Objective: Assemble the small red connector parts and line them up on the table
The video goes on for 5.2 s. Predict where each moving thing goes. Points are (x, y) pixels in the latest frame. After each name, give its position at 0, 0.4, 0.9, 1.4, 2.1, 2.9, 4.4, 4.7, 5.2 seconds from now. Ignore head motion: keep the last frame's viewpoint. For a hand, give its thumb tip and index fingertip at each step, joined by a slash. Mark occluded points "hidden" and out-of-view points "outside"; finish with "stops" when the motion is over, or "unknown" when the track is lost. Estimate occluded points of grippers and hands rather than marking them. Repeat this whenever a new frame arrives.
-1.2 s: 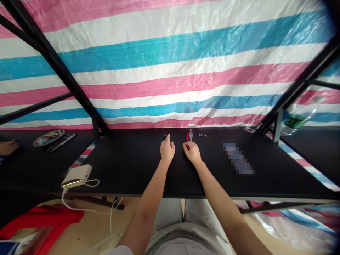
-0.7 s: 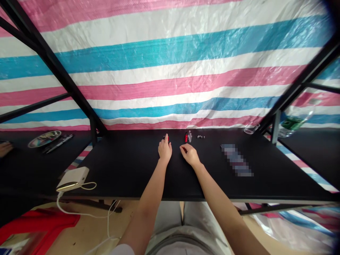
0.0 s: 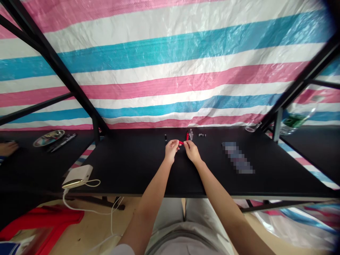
red connector sleeve: (180, 144) (180, 142) (179, 142) (178, 142) (178, 141) (185, 141) (188, 139) stops
translucent gray connector insert: hidden hidden (183, 143) (183, 144) (182, 145) (193, 142) hidden hidden hidden
translucent gray connector insert: (166, 140) (166, 140) (166, 140) (166, 140) (166, 140) (166, 140) hidden hidden (177, 141)
left hand: (179, 141)/(179, 142) (182, 143)/(181, 142) (180, 142)/(179, 142) (181, 142)/(179, 143) (180, 142)/(178, 142) (186, 143)/(186, 143) (169, 140)/(160, 135) (170, 139)/(164, 134) (174, 140)/(173, 139)
right hand: (185, 143)/(183, 145) (186, 143)/(184, 146) (183, 145)/(182, 143) (185, 146)/(184, 145) (182, 147)/(181, 147) (192, 142)/(193, 143) (187, 144)/(187, 147) (186, 144)/(187, 147) (184, 143)/(184, 143)

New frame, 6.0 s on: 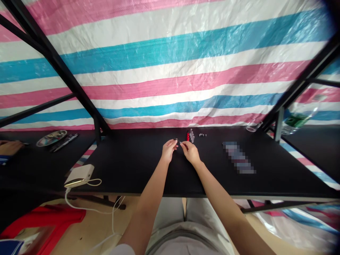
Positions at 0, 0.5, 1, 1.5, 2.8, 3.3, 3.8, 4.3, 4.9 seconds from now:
black connector sleeve: (176, 141) (174, 140) (175, 141) (178, 143) (188, 142) (180, 146) (177, 142) (177, 142) (181, 144)
translucent gray connector insert: (180, 143) (179, 142) (179, 144) (193, 141) (194, 143) (193, 142) (184, 140) (184, 142) (184, 145)
left hand: (177, 141)/(177, 140) (174, 140)/(174, 139) (176, 141)/(175, 140) (181, 144)/(180, 142) (188, 144)/(190, 140) (179, 145)/(179, 143) (178, 142)/(177, 140) (178, 142)/(177, 140) (183, 146)/(183, 144)
right hand: (182, 145)/(181, 144) (182, 145)/(181, 143) (182, 147)/(182, 146) (192, 145)/(193, 144) (193, 144)/(194, 143) (194, 144)/(194, 144) (188, 144)/(186, 143) (187, 145)/(185, 144) (185, 147)/(182, 143)

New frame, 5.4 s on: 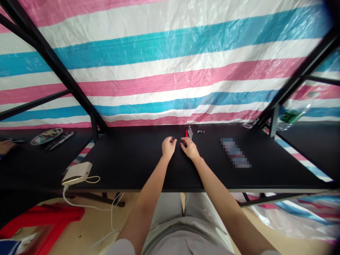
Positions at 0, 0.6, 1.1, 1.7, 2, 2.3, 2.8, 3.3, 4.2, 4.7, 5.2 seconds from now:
red connector sleeve: (186, 135) (186, 135) (186, 135) (186, 135) (186, 135) (182, 137) (176, 137) (174, 136) (180, 136) (176, 135) (168, 134)
black connector sleeve: (173, 139) (164, 134) stops
translucent gray connector insert: hidden hidden hidden hidden hidden hidden (190, 138) (181, 137) (184, 138) hidden hidden
left hand: (176, 140)/(175, 139) (166, 137)/(165, 137) (167, 138)/(163, 138) (185, 142)/(187, 132) (186, 139)/(188, 135) (181, 138)/(182, 137) (174, 138)/(173, 137) (172, 137)/(171, 136) (180, 141)/(178, 133) (172, 139)/(173, 132) (160, 140)/(160, 136)
right hand: (182, 143)/(180, 139) (184, 143)/(181, 140) (193, 139)/(193, 140) (190, 142)/(189, 140) (190, 142)/(189, 139) (190, 141)/(188, 139) (189, 141)/(187, 139) (185, 140)/(184, 138) (185, 140)/(183, 135) (176, 140)/(176, 138) (169, 137)/(169, 136)

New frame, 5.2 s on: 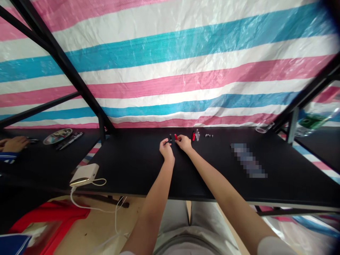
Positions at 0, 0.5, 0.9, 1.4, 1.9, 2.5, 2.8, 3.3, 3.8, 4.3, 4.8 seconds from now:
red connector sleeve: (194, 137) (194, 137) (194, 137) (194, 137) (195, 137) (191, 141) (186, 139) (185, 142) (182, 141) (181, 141) (180, 139)
translucent gray connector insert: hidden hidden hidden hidden hidden hidden hidden (199, 138) (197, 142) (189, 142) (188, 142)
left hand: (168, 144)/(167, 140) (168, 144)/(168, 140) (168, 145)/(168, 140) (177, 144)/(181, 141) (194, 143)/(197, 133) (191, 142)/(192, 140) (185, 141)/(184, 140) (183, 143)/(182, 142) (181, 142)/(180, 141) (181, 142)/(180, 141) (182, 143)/(180, 138)
right hand: (176, 141)/(177, 140) (174, 141)/(176, 140) (173, 141)/(175, 140) (193, 141)/(191, 138) (202, 142)/(200, 140) (200, 144)/(199, 142) (196, 145)/(197, 141) unknown

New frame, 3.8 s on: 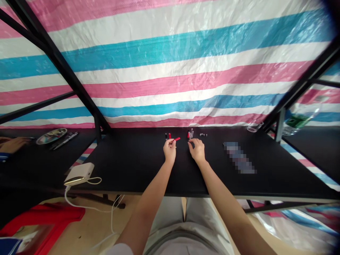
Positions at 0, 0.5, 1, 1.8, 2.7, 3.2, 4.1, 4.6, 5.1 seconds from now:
red connector sleeve: (189, 135) (189, 135) (189, 135) (189, 135) (189, 135) (189, 135) (185, 137) (177, 140) (177, 140)
translucent gray connector insert: (191, 140) (183, 141) (182, 140) (180, 141) hidden hidden hidden hidden hidden
translucent gray connector insert: hidden hidden hidden hidden hidden hidden hidden (191, 136) (184, 138)
left hand: (175, 141)/(174, 140) (175, 141)/(174, 139) (176, 141)/(174, 137) (175, 143)/(174, 135) (167, 144)/(166, 139) (175, 144)/(178, 141) (185, 138)/(186, 136) (176, 142)/(176, 140) (176, 141)/(174, 140)
right hand: (189, 143)/(189, 142) (187, 144)/(185, 142) (187, 144)/(185, 142) (179, 142)/(178, 140) (173, 139)/(174, 139) (188, 137)/(188, 139) (191, 142)/(191, 138) (188, 142)/(189, 137) (187, 142)/(186, 140)

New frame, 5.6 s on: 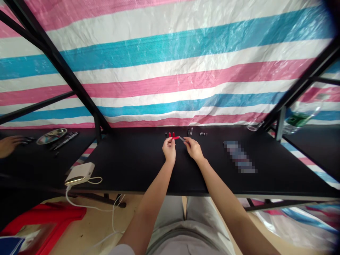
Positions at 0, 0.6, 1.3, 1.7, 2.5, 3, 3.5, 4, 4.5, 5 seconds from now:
red connector sleeve: (175, 138) (175, 137) (183, 139) (179, 135) stops
black connector sleeve: hidden hidden (188, 132) (188, 132) (188, 132) (187, 132) (186, 136) (179, 143) (176, 141) (176, 141)
translucent gray connector insert: (191, 132) (191, 132) (191, 132) (191, 132) (190, 130) (190, 130) (188, 135) (183, 143) (182, 140) (182, 140)
left hand: (174, 139)/(172, 138) (174, 139)/(172, 136) (181, 143)/(179, 135) (170, 142)/(170, 138) (170, 143)/(170, 139) (171, 144)/(171, 139) (176, 144)/(176, 138) (181, 144)/(180, 142) (176, 141)/(175, 140) (177, 140)/(176, 140)
right hand: (186, 143)/(183, 138) (185, 143)/(183, 138) (184, 142)/(184, 140) (178, 138)/(179, 138) (185, 131)/(186, 130) (186, 134)/(191, 132) (185, 138)/(187, 138) (182, 146)/(182, 146) (186, 143)/(185, 142) (186, 143)/(185, 142)

